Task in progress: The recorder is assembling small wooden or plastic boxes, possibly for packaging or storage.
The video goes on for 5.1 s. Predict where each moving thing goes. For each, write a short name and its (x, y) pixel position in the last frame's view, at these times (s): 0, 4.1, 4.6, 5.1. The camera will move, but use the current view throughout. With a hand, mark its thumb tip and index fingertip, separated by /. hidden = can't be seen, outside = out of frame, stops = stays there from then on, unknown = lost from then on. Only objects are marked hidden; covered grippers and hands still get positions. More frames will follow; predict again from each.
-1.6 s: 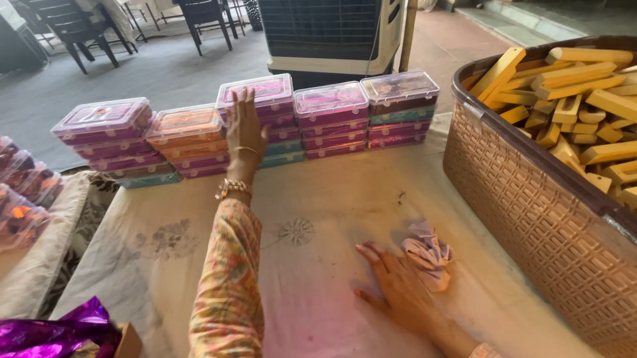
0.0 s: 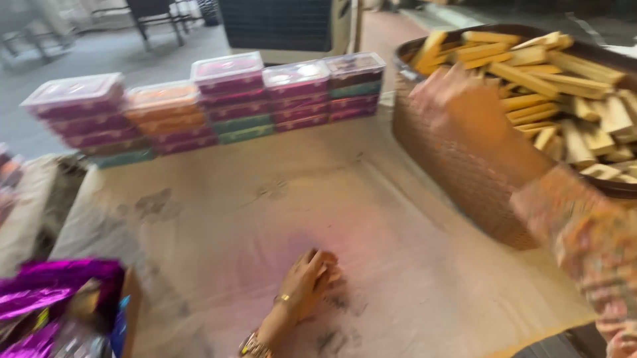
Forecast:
right hand: (420, 110)/(419, 108) (530, 117)/(525, 113) (525, 90)/(534, 100) (420, 115)/(419, 85)

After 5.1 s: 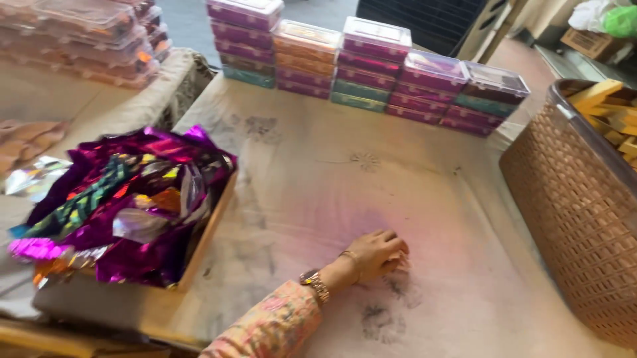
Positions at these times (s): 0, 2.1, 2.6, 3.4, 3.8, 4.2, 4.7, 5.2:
pale pink cloth rag: (398, 261) hidden hidden (496, 268) (418, 204) (424, 218) (425, 206) (418, 220)
yellow slotted wooden block: hidden (412, 209) (412, 209) (412, 209) (401, 210) (404, 214) (451, 208) (442, 204)

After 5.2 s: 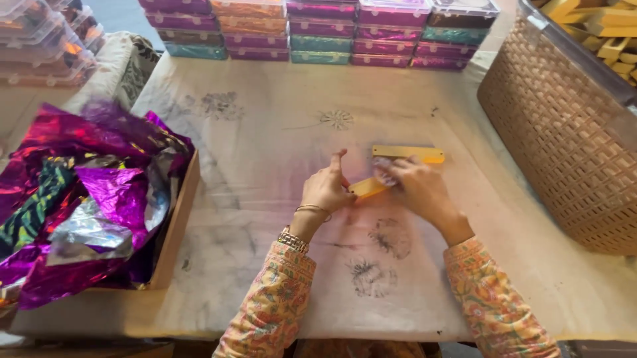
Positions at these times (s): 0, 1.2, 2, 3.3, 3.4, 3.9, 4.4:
pale pink cloth rag: (385, 171) (396, 172) (367, 188) (379, 186) (396, 168) (405, 165) (397, 164)
yellow slotted wooden block: (373, 186) (374, 183) (391, 173) (390, 173) (380, 182) stops
left hand: (354, 198)/(342, 148) (358, 200)/(349, 156) (361, 200)/(352, 160) stops
right hand: (398, 181)/(381, 163) (391, 181)/(381, 165) (369, 196)/(362, 186) (372, 194)/(365, 188) (396, 174)/(385, 160) (400, 173)/(397, 168) (398, 175)/(391, 166)

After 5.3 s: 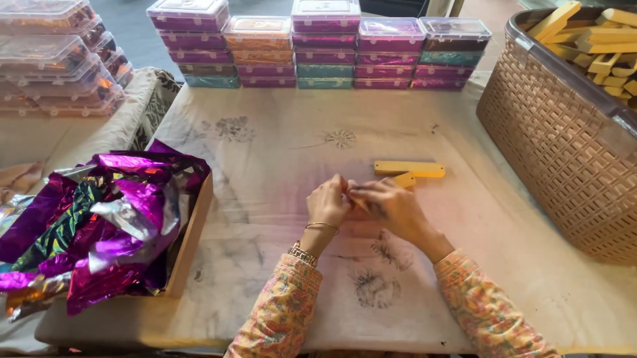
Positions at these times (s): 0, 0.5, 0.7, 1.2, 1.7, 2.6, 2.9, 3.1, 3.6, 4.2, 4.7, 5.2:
pale pink cloth rag: (360, 196) (368, 201) (384, 188) (382, 190) (373, 201) (404, 162) (376, 184) (395, 178) (392, 175) (372, 185) (384, 180) (394, 176)
yellow slotted wooden block: (386, 189) (384, 191) (375, 195) (375, 198) (378, 192) (376, 188) (374, 195) (378, 193) (378, 193) (380, 195) (375, 197) (380, 194)
left hand: (357, 202)/(346, 188) (353, 205)/(348, 175) (356, 207)/(348, 171) (357, 207)/(350, 170) (358, 209)/(349, 171) (344, 195)/(350, 168) (360, 205)/(351, 175) stops
right hand: (365, 200)/(359, 190) (370, 200)/(368, 195) (382, 199)/(375, 192) (383, 205)/(374, 197) (370, 208)/(363, 202) (408, 169)/(400, 162) (382, 195)/(373, 188) (399, 186)/(394, 177) (399, 183)/(393, 163) (377, 195)/(365, 174) (390, 190)/(379, 161) (401, 184)/(393, 166)

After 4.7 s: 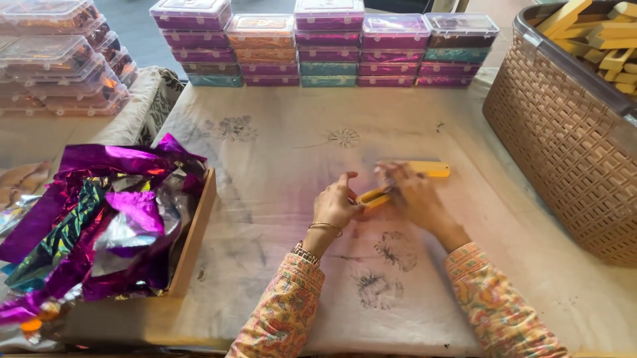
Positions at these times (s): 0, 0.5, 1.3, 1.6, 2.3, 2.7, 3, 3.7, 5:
pale pink cloth rag: (388, 180) (398, 176) (391, 185) (372, 199) (378, 190) (367, 201) (400, 177) (374, 196) (392, 185)
right hand: (395, 190)/(383, 160) (405, 184)/(397, 165) (390, 198)/(378, 190) (384, 200)/(371, 190) (384, 202)/(371, 189) (376, 209)/(366, 198) (403, 186)/(393, 178) (376, 208)/(371, 192) (393, 194)/(377, 182)

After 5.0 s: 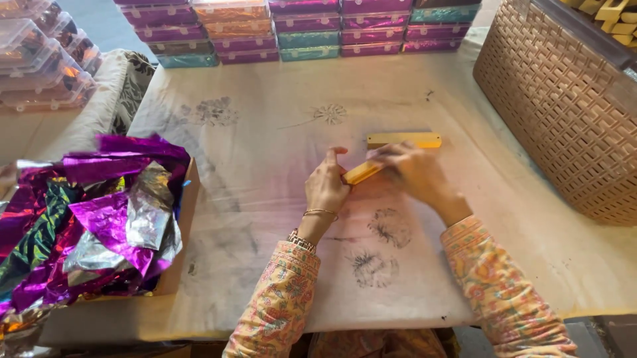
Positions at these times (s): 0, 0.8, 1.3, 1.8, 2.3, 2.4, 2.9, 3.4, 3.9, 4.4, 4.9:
pale pink cloth rag: (383, 162) (380, 165) (396, 151) (405, 146) (373, 174) (392, 158) (400, 154) (397, 162) (395, 163) (400, 159) (400, 152)
left hand: (347, 181)/(343, 152) (349, 183)/(343, 150) (352, 184)/(344, 150) (349, 183)/(344, 150) (358, 190)/(350, 176) (358, 190)/(351, 178) stops
right hand: (384, 172)/(368, 160) (385, 170)/(372, 158) (400, 159)/(391, 149) (403, 155)/(394, 145) (374, 183)/(367, 175) (391, 170)/(387, 164) (398, 164)/(390, 160) (395, 164)/(392, 160) (396, 165)/(393, 162) (402, 161)/(399, 159) (405, 160)/(393, 151)

